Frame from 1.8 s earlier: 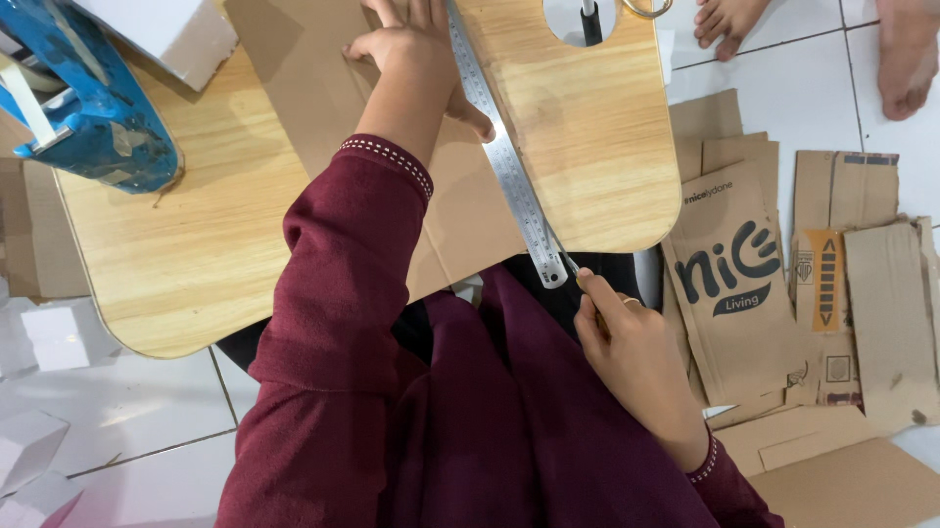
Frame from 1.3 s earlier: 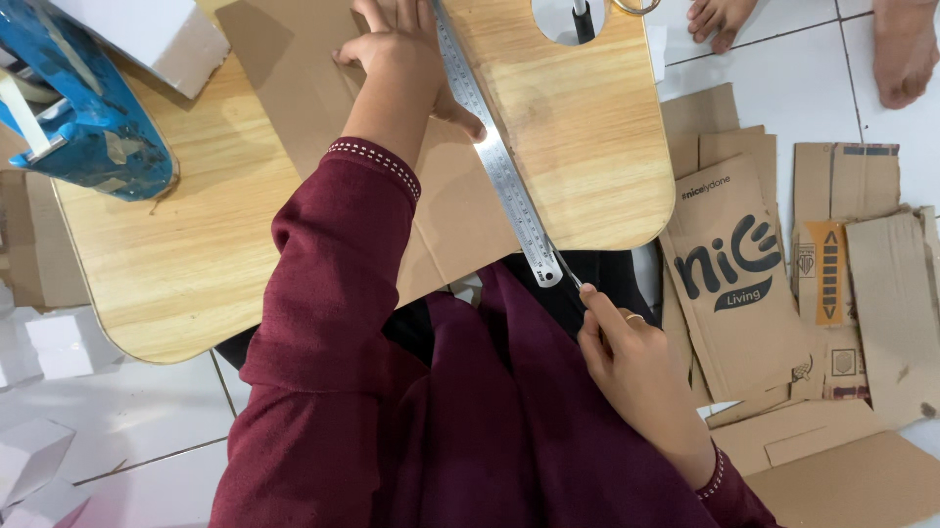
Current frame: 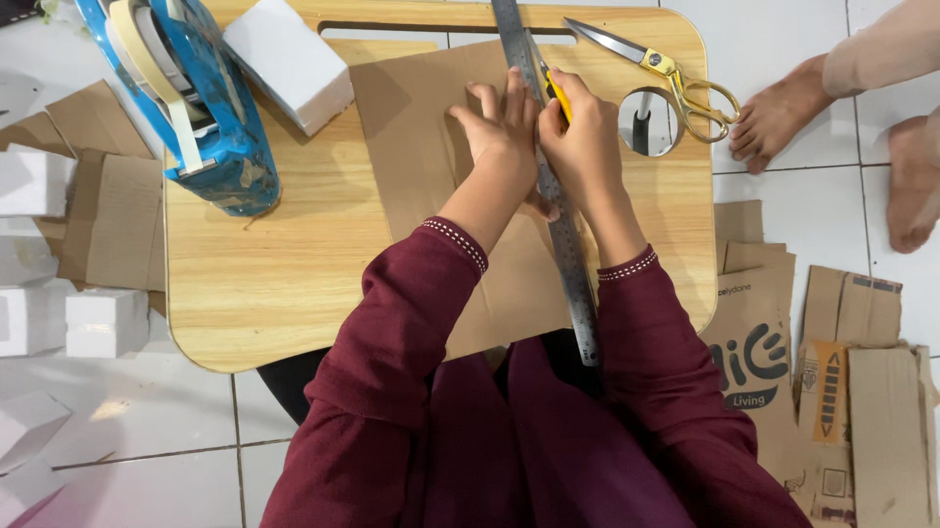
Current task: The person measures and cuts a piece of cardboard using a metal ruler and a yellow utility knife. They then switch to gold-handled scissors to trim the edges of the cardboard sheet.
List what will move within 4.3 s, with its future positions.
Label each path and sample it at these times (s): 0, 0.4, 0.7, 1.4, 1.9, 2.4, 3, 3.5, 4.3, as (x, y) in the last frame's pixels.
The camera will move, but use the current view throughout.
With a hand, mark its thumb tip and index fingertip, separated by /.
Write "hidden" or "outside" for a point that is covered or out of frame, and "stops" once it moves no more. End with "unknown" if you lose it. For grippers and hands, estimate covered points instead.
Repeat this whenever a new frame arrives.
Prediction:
brown cardboard sheet: (470, 198) (468, 197) (466, 195) (465, 195) (465, 194) (463, 198) (460, 174) (458, 183) (464, 142)
metal ruler: (546, 173) (543, 175) (545, 180) (574, 205) (562, 199) (617, 190) (594, 193) stops
yellow utility knife: (560, 97) (559, 99) (567, 124) (618, 288) (649, 188) stops
gold-handled scissors: (664, 69) (664, 69) (664, 69) (664, 69) (664, 69) (664, 69) (665, 84) (595, 148) (583, 172)
left hand: (558, 222)/(529, 90) (559, 223)/(527, 90) (556, 222)/(526, 88) (555, 223)/(528, 86) (551, 203)/(505, 90) (543, 200)/(496, 99) (495, 339)/(530, 250) (510, 297)/(470, 228) (421, 202)/(385, 167)
right hand: (555, 106)/(550, 73) (554, 103)/(545, 75) (563, 127)/(551, 97) (613, 292)/(600, 257) (572, 227)/(594, 208) (604, 201)/(603, 181) (689, 124)/(686, 94) (607, 194)/(605, 169) (577, 221)/(591, 174)

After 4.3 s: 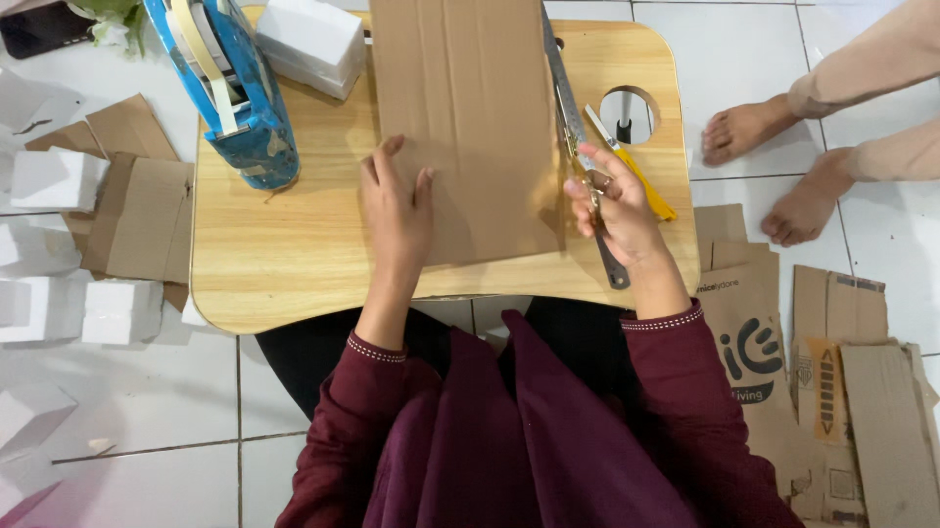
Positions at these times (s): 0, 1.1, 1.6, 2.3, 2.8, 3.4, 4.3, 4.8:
brown cardboard sheet: (467, 117) (458, 91) (460, 88) (473, 68) (471, 76) stops
gold-handled scissors: (573, 151) (562, 137) (580, 126) (590, 223) stops
left hand: (429, 173)/(397, 138) (377, 128)/(365, 111) (534, 197)/(544, 186) (547, 156)/(556, 148) (549, 162)/(554, 156) stops
right hand: (568, 188)/(580, 151) (551, 175)/(574, 141) (561, 169)/(583, 128) (584, 269)/(580, 235) (575, 260)/(575, 234) (576, 257)/(574, 226) stops

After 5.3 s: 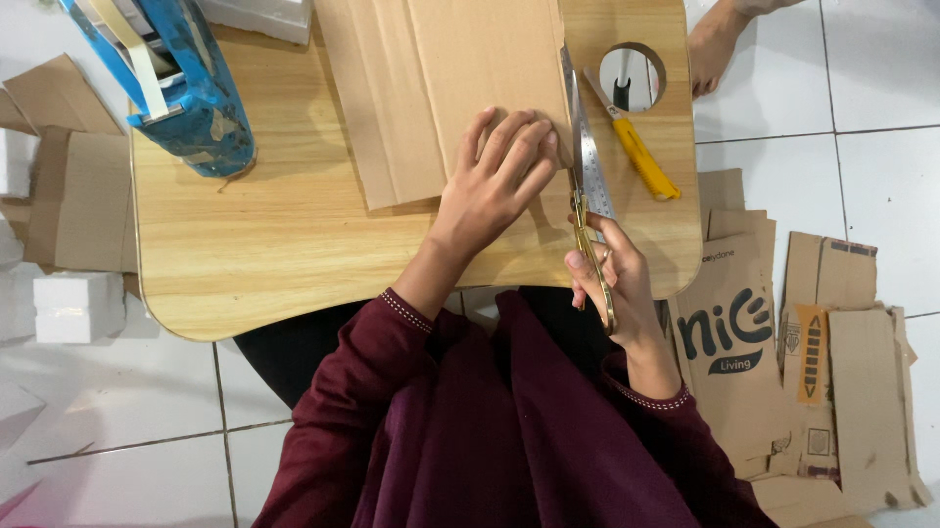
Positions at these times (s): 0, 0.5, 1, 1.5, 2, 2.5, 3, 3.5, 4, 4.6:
brown cardboard sheet: (448, 44) (447, 46) (448, 46) (449, 49) (451, 50) (454, 58) (458, 69) (462, 71) (474, 75) (481, 84)
gold-handled scissors: (580, 210) (581, 208) (580, 208) (577, 211) (576, 216) (579, 216) (581, 215) (580, 218) (587, 224) (588, 233)
left hand: (540, 150)/(548, 142) (541, 151)/(549, 146) (543, 149)/(547, 146) (545, 154)/(546, 151) (546, 157)/(550, 154) (552, 170)/(555, 171) (554, 181)/(556, 183) (558, 187)/(556, 191) (570, 203)/(565, 205) (570, 217)/(565, 222)
right hand: (571, 257)/(568, 220) (574, 256)/(567, 216) (573, 257)/(570, 222) (568, 261)/(567, 228) (568, 265)/(570, 231) (567, 265)/(570, 231) (570, 260)/(571, 227) (567, 265)/(571, 235) stops

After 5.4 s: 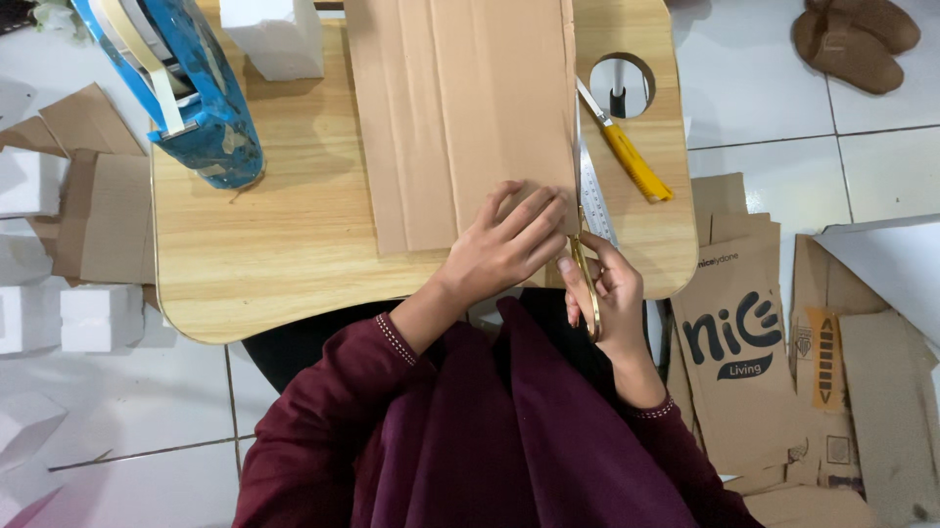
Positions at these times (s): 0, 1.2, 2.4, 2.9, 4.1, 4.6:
brown cardboard sheet: (464, 101) (480, 119) (450, 149) (445, 156) (453, 165) (451, 167)
gold-handled scissors: (576, 239) (586, 238) (593, 246) stops
white foam block: (273, 32) (273, 32) (248, 24) (251, 33) stops
left hand: (562, 229)/(555, 228) (563, 255)/(564, 247) outside (436, 1)/outside outside (448, 4)/outside
right hand: (562, 266)/(568, 242) (573, 267)/(571, 243) (583, 285)/(581, 251) stops

